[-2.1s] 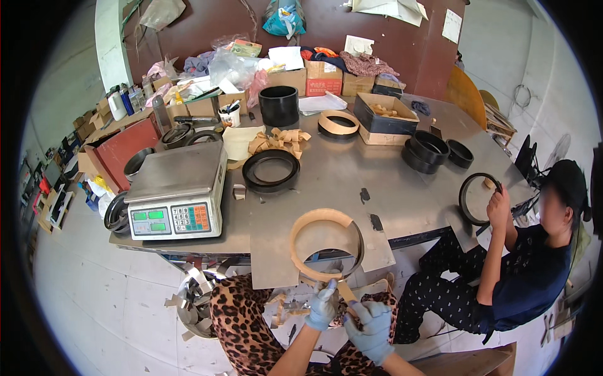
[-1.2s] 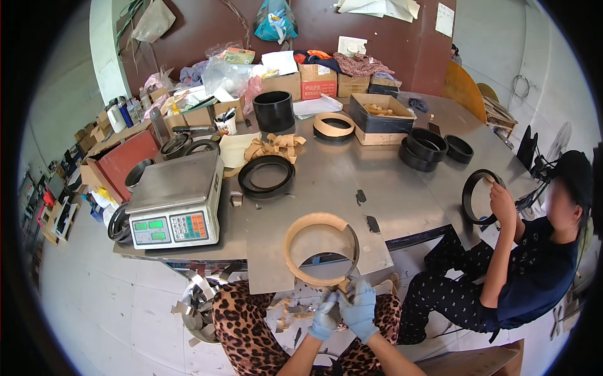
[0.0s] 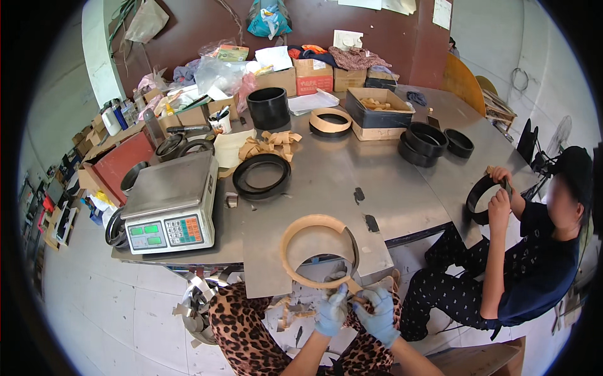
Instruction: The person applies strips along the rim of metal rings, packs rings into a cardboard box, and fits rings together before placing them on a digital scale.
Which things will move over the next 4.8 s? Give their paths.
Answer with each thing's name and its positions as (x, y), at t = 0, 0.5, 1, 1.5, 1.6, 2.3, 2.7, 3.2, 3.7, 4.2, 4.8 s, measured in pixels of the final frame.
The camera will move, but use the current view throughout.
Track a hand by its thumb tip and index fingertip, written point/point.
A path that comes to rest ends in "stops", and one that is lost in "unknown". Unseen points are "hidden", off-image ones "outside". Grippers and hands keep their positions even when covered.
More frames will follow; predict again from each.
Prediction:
small roll of tan paper tape: (364, 302) (350, 289) (337, 276) (320, 280) (317, 280) (342, 302) (328, 276) (358, 316) (333, 274) (367, 306) (334, 275)
left hand: (344, 290)/(341, 277) (327, 279)/(332, 268) (324, 278)/(337, 268) (312, 278)/(325, 273) (310, 280)/(322, 273) (316, 292)/(319, 274) (322, 284)/(328, 269) (331, 293)/(329, 276) (328, 284)/(329, 267) (336, 290)/(332, 274) (324, 284)/(332, 271)
right hand: (358, 303)/(365, 295) (322, 269)/(330, 263) (304, 232)/(298, 223) (309, 238)/(305, 226) (324, 273)/(332, 263) (333, 300)/(339, 289) (331, 283)/(341, 279) (347, 309)/(354, 301) (339, 281)/(351, 276) (360, 310)/(366, 298) (311, 240)/(308, 224)

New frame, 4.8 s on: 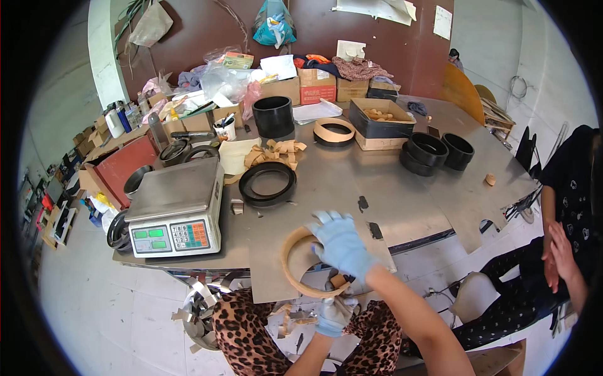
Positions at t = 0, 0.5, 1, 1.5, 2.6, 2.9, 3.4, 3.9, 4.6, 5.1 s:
small roll of tan paper tape: (338, 281) (329, 285) (332, 303) (349, 307) (357, 298) (357, 303) (357, 309) (358, 303) (360, 293) (330, 280)
left hand: (328, 290)/(336, 277) (319, 285)/(332, 276) (318, 293)/(329, 286) (326, 293)/(324, 279) (329, 296)/(327, 280) (328, 286)/(332, 272) (336, 295)/(334, 281) (329, 286)/(333, 273) (333, 301)/(331, 283) (325, 289)/(330, 279)
right hand: (317, 247)/(314, 231) (315, 238)/(311, 231) (327, 309)/(342, 300) (344, 306)/(348, 294) (347, 303)/(355, 293) (334, 282)/(345, 276) (348, 312)/(356, 303) (341, 287)/(351, 278) (351, 294)/(358, 281) (345, 296)/(355, 287)

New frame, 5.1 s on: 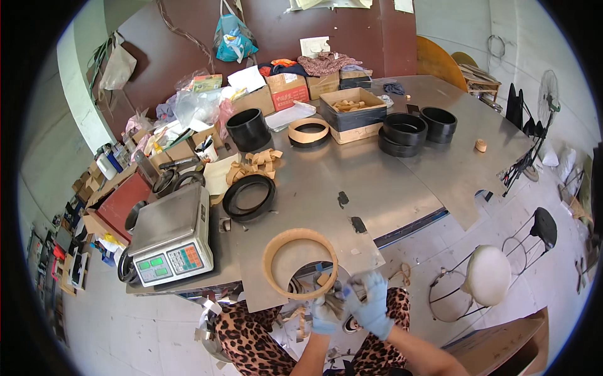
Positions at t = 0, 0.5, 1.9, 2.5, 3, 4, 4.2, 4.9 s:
small roll of tan paper tape: (324, 280) (355, 292) (311, 206) (311, 199) stops
black ring shell: (250, 196) (250, 196) (250, 196) (250, 196) (252, 199) (308, 274) (307, 263) (299, 262)
left hand: (319, 290)/(324, 279) (327, 308)/(328, 300) (315, 211)/(314, 206) (329, 280)/(324, 254) (340, 279)/(339, 265) (326, 274)/(332, 266) (325, 274)/(332, 265) (265, 233)/(260, 222)
right hand: (333, 295)/(342, 285) (343, 294)/(349, 280) (330, 275)/(333, 266) (331, 274)/(334, 265) (261, 195)/(276, 194) (342, 301)/(331, 298) (338, 297)/(328, 292) (330, 299)/(317, 289)

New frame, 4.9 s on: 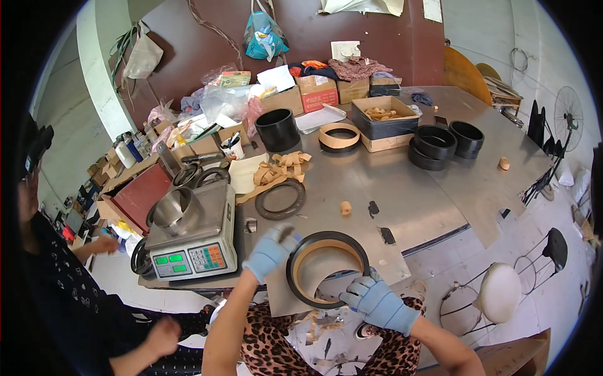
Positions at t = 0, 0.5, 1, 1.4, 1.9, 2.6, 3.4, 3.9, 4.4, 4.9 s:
ring wrapped in tan paper: (328, 273) (328, 273) (328, 273) (325, 264) (320, 253) (318, 252) (319, 254) (314, 255) (314, 280) (307, 256)
black ring shell: (328, 269) (330, 267) (331, 267) (330, 260) (328, 251) (324, 253) (324, 254) (318, 253) (316, 266) (312, 259)
left hand: (296, 238)/(290, 226) (311, 248)/(303, 241) (320, 245)/(312, 233) (327, 240)/(328, 220) (300, 238)/(296, 226) (305, 234)/(295, 226) (303, 235)/(292, 230) (303, 237)/(293, 220) (293, 280)/(292, 277) (294, 238)/(291, 235)
right hand: (356, 308)/(345, 297) (353, 305)/(345, 298) (352, 305)/(348, 297) (346, 298)/(344, 289) (348, 286)/(343, 272) (345, 231)/(353, 228) (346, 236)/(351, 235) (334, 251)/(338, 226) (323, 291)/(312, 276) (310, 230)/(316, 231)

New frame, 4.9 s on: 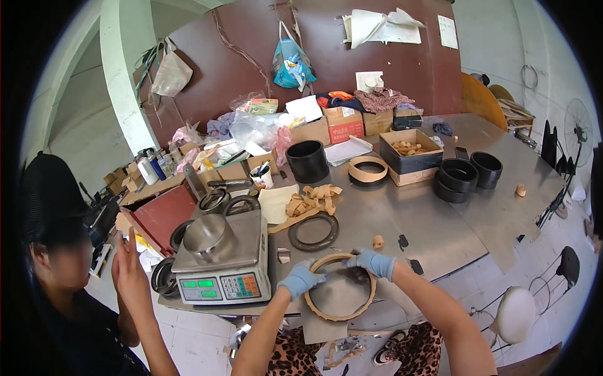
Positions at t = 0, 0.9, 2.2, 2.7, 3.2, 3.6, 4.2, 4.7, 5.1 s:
black ring shell: hidden hidden hidden hidden hidden hidden (513, 356) (519, 283) (404, 262)
black ring shell: hidden hidden hidden hidden hidden hidden (507, 352) (449, 241) (421, 233)
left hand: (326, 270)/(321, 266) (329, 298)/(323, 275) (469, 336)/(472, 324) (418, 364)/(419, 356) (424, 374)/(425, 365) (422, 373)/(428, 366) (504, 363)/(504, 356) (432, 239)/(437, 245) (384, 320)/(381, 305)
right hand: (342, 262)/(346, 263) (421, 218)/(426, 200) outside outside outside outside outside/(493, 366) (501, 315)/(506, 298) (410, 308)/(405, 292)

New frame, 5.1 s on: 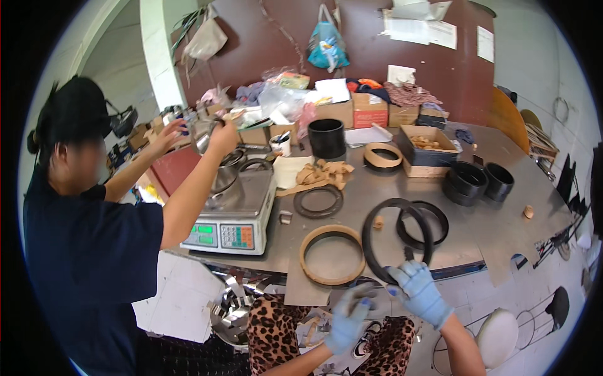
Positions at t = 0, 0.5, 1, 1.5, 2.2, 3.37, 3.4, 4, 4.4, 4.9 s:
ring wrapped in tan paper: (333, 255) (333, 255) (333, 255) (333, 255) (351, 268) hidden hidden (337, 268) hidden hidden
black ring shell: (333, 258) (333, 258) (333, 258) (333, 258) (350, 270) (340, 270) (340, 270) (336, 269) (336, 283) (343, 302)
black ring shell: (397, 242) (333, 250) (343, 252) (354, 253) (366, 261) (362, 263) (362, 263) (356, 263) (352, 279) (365, 302)
left hand: (366, 297)/(366, 283) (275, 275)/(273, 265) (334, 312)/(340, 305) (365, 304)/(367, 294) (366, 304)/(372, 293) (358, 301)/(365, 292) (358, 300)/(365, 291) (362, 299)/(362, 291) (356, 295)/(347, 298) (361, 328)/(343, 318)
right hand: (394, 291)/(391, 273) (337, 289)/(331, 273) (350, 294)/(349, 281) (353, 299)/(358, 279) (367, 302)/(368, 289) (370, 302)/(367, 291) (369, 302)/(366, 291) (365, 281)/(356, 266) (350, 258)/(351, 247) (371, 283)/(365, 270)

